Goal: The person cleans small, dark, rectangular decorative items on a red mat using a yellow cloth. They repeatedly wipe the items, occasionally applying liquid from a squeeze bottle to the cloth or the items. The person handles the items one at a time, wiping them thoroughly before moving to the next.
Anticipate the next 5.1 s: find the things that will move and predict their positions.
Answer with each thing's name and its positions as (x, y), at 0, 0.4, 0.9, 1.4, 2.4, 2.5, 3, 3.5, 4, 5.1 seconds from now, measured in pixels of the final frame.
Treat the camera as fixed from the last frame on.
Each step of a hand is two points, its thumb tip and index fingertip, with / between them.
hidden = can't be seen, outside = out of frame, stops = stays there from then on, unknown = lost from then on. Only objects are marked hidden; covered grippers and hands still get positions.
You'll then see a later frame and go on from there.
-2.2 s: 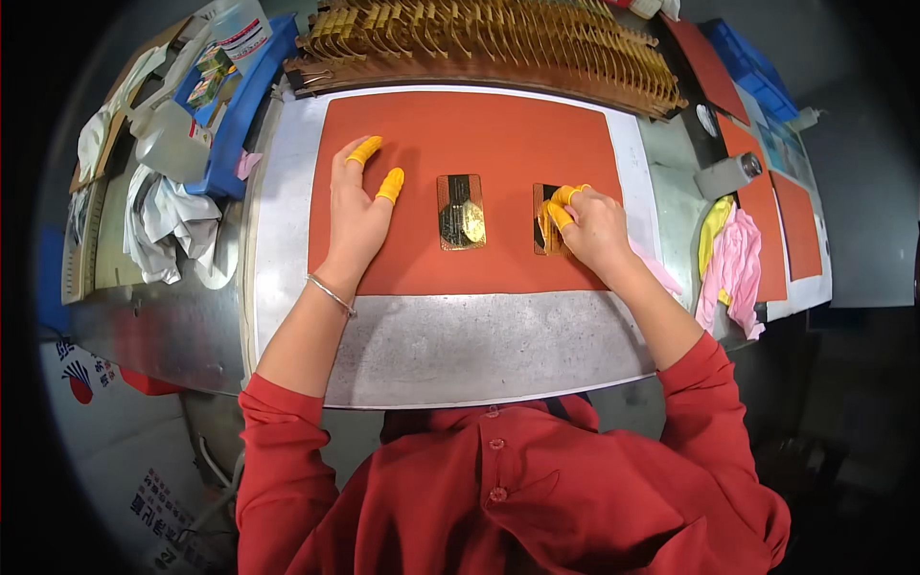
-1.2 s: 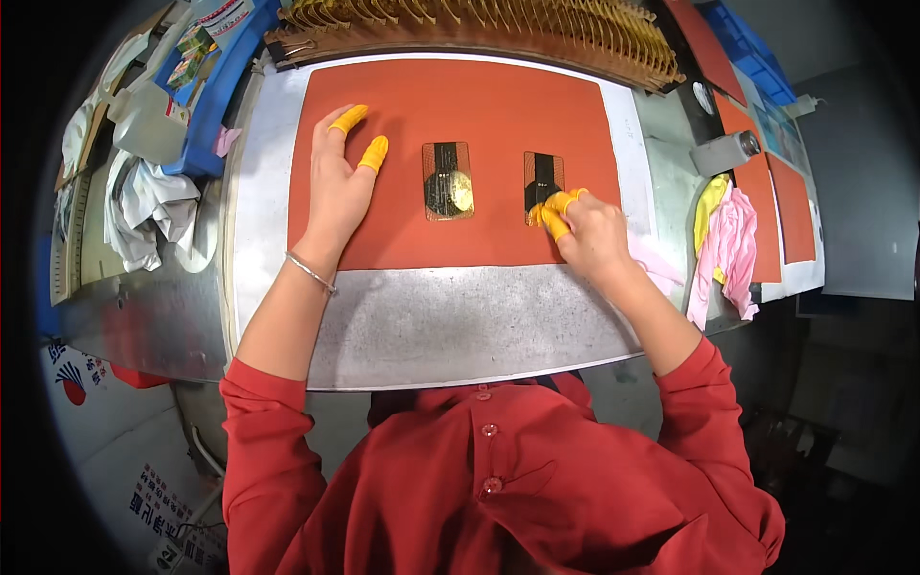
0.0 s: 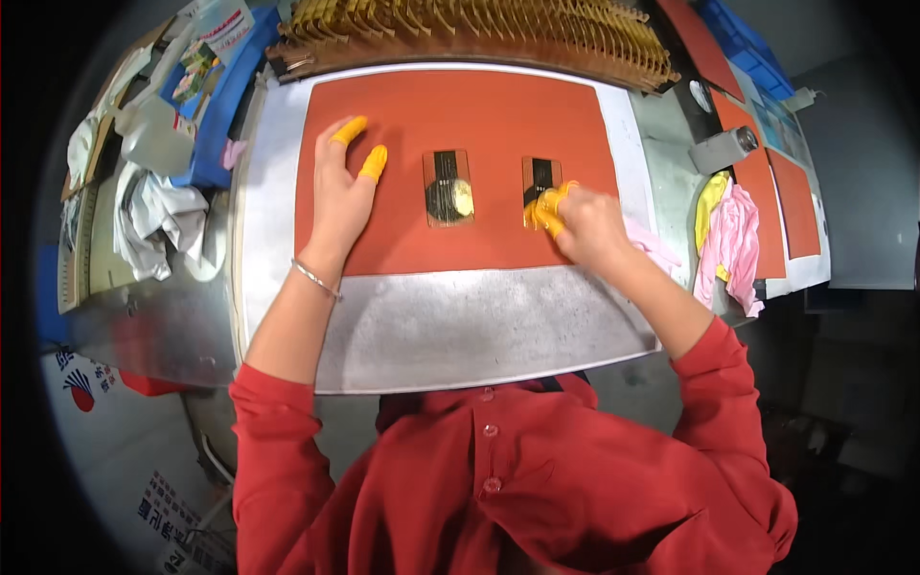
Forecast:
pink wiping cloth: (650, 247) (653, 253) (659, 237) (656, 244) (656, 239) (655, 245) (657, 244) (655, 207) (652, 172) hidden
right hand: (548, 211)/(551, 208) (555, 225)/(558, 219) (551, 188)/(557, 189) (559, 200)/(565, 198) (560, 201)/(559, 195) (560, 209)/(558, 201) (560, 214)/(561, 207) (549, 160)/(552, 158) (548, 159)/(550, 156) (548, 170)/(554, 166)

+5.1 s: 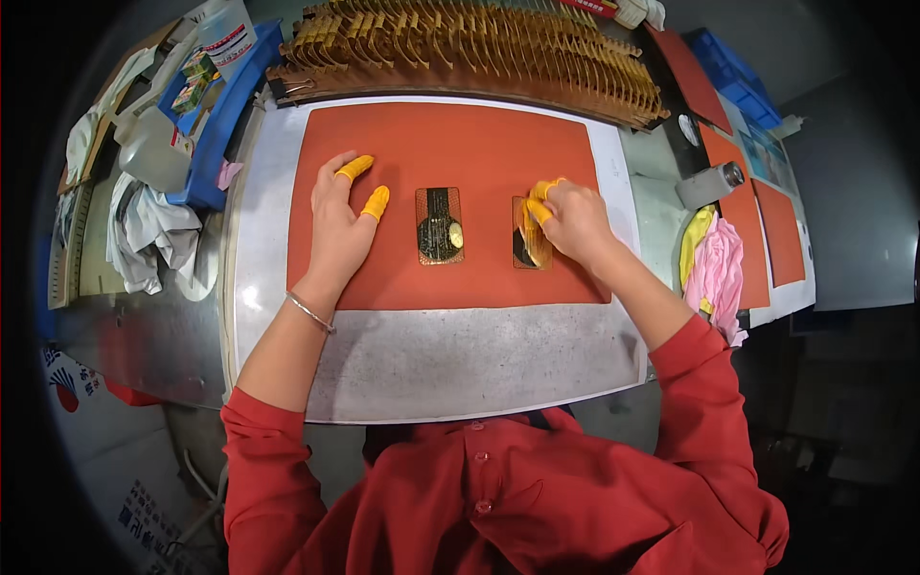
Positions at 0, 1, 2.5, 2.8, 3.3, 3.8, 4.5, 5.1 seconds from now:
pink wiping cloth: hidden hidden hidden (620, 242) (636, 237) (631, 249) (717, 259) (734, 219)
right hand: (535, 207)/(541, 203) (541, 199)/(544, 199) (529, 206)/(532, 201) (532, 256)/(532, 250) (539, 228)/(537, 224) (538, 253)/(537, 248) (709, 199)/(708, 196) (736, 174)/(736, 168)

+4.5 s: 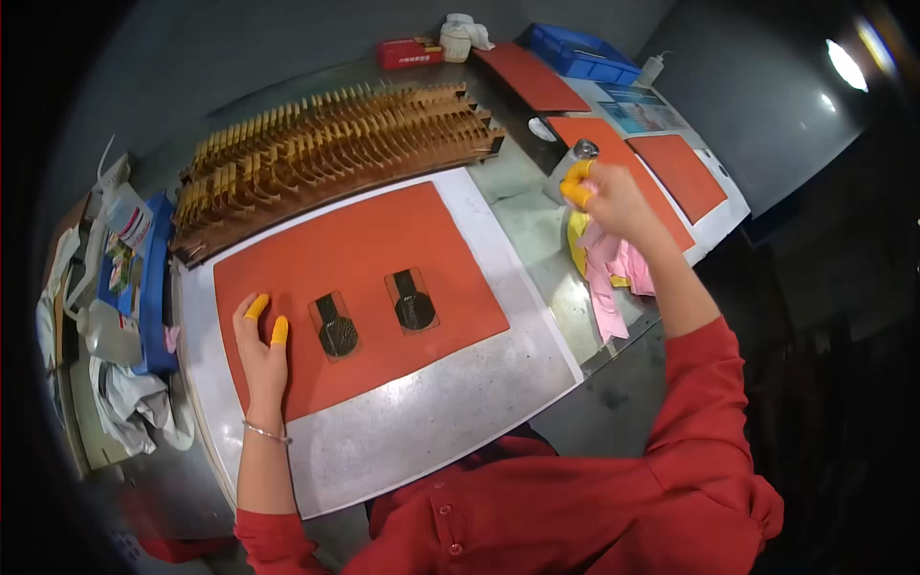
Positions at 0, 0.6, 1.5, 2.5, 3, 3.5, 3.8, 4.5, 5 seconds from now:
black and gold metal card: (411, 300) (411, 300) (411, 300) (411, 300) (411, 300) (420, 302) (418, 305) (409, 295) (392, 301)
pink wiping cloth: (604, 241) (620, 192) (516, 269) (413, 254) (438, 304) (501, 272) (496, 275) (508, 274) (508, 274)
left hand: (280, 320)/(269, 297) (281, 325)/(269, 299) (286, 319)/(272, 297) (283, 314)/(275, 290) (283, 314)/(273, 292) (425, 345)/(402, 266) (422, 339)/(408, 261) (409, 334)/(402, 267) (345, 357)/(337, 285)
right hand: (570, 193)/(571, 190) (604, 151)/(603, 145) (427, 294)/(424, 289) (340, 300)/(345, 292) (393, 390)/(396, 381) (519, 207)/(513, 204) (507, 210)/(501, 212) (534, 205)/(530, 212) (534, 201)/(531, 218)

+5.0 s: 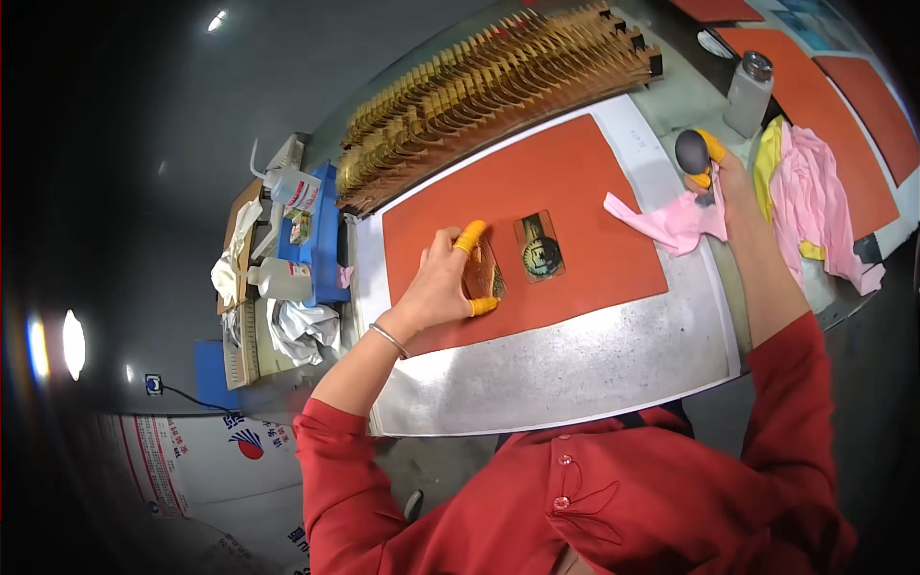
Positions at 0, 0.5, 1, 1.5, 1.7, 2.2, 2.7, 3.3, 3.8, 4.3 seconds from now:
pink wiping cloth: (678, 220) (679, 222) (602, 326) (365, 313) (344, 311) (320, 241) (314, 248) (378, 132) (569, 228) (553, 240)
left hand: (492, 298)/(486, 229) (473, 301)/(448, 244) (629, 300)/(627, 276) (331, 295)/(296, 271) (309, 295)/(283, 280) (310, 261)/(280, 270) (308, 263)/(289, 269) (328, 283)/(298, 278) (439, 260)/(430, 236) (443, 261)/(435, 240)
right hand: (703, 130)/(701, 152) (699, 141)/(691, 151) (531, 183)/(523, 196) (300, 272)/(306, 281) (285, 278)/(290, 286) (269, 205)/(264, 214) (264, 209)/(257, 218) (293, 99)/(298, 119) (478, 252)/(487, 242) (482, 269)/(492, 262)

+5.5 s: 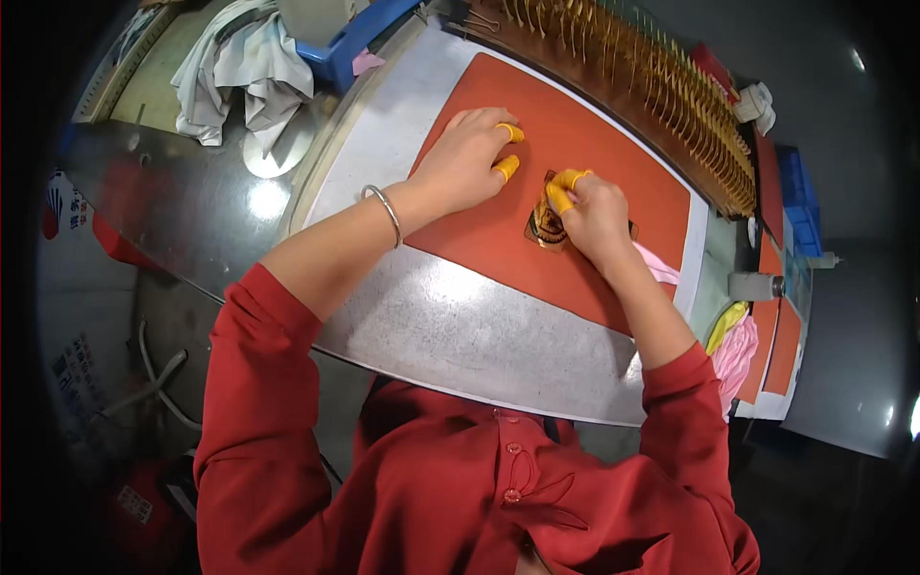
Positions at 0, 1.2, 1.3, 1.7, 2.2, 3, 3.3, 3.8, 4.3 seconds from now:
right hand: (548, 198)/(555, 196) (548, 209)/(556, 206) (544, 226)/(552, 223) (552, 230)/(553, 223) (560, 223)/(570, 225) (569, 199)/(574, 202) (567, 180)/(571, 182) (564, 190)/(569, 189) (569, 184)/(575, 184)

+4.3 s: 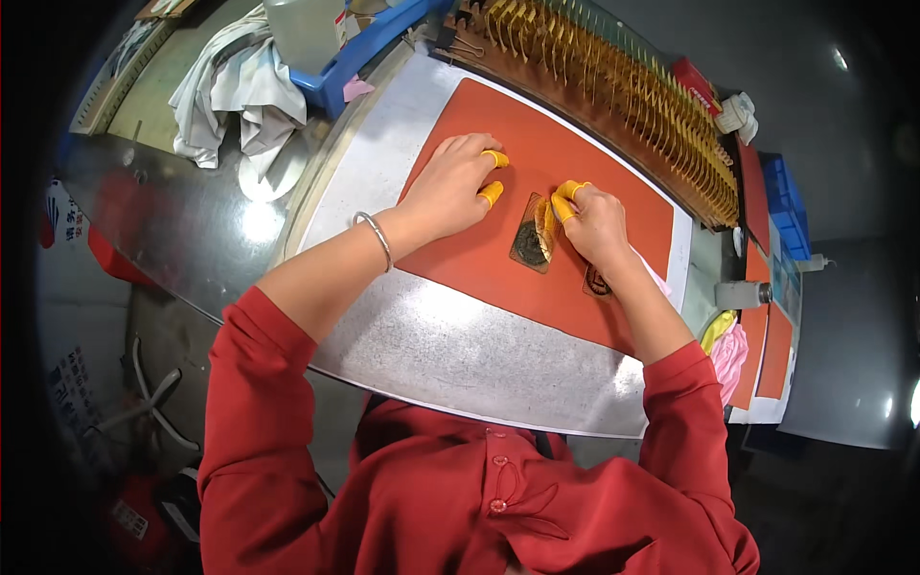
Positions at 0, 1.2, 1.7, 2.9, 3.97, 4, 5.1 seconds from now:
pink wiping cloth: (653, 277) (647, 266) (638, 273) (749, 337) (725, 355) (715, 346) (661, 329)
left hand: (491, 188)/(500, 165) (491, 184)/(503, 161) (490, 184)/(501, 162) (458, 174)/(475, 155) (477, 176)/(488, 158) stops
right hand: (556, 207)/(561, 206) (534, 214)/(541, 209) (534, 257)/(537, 251) (764, 302)/(762, 297) (741, 289)/(741, 285) (711, 291)/(709, 286) (588, 261)/(592, 258)

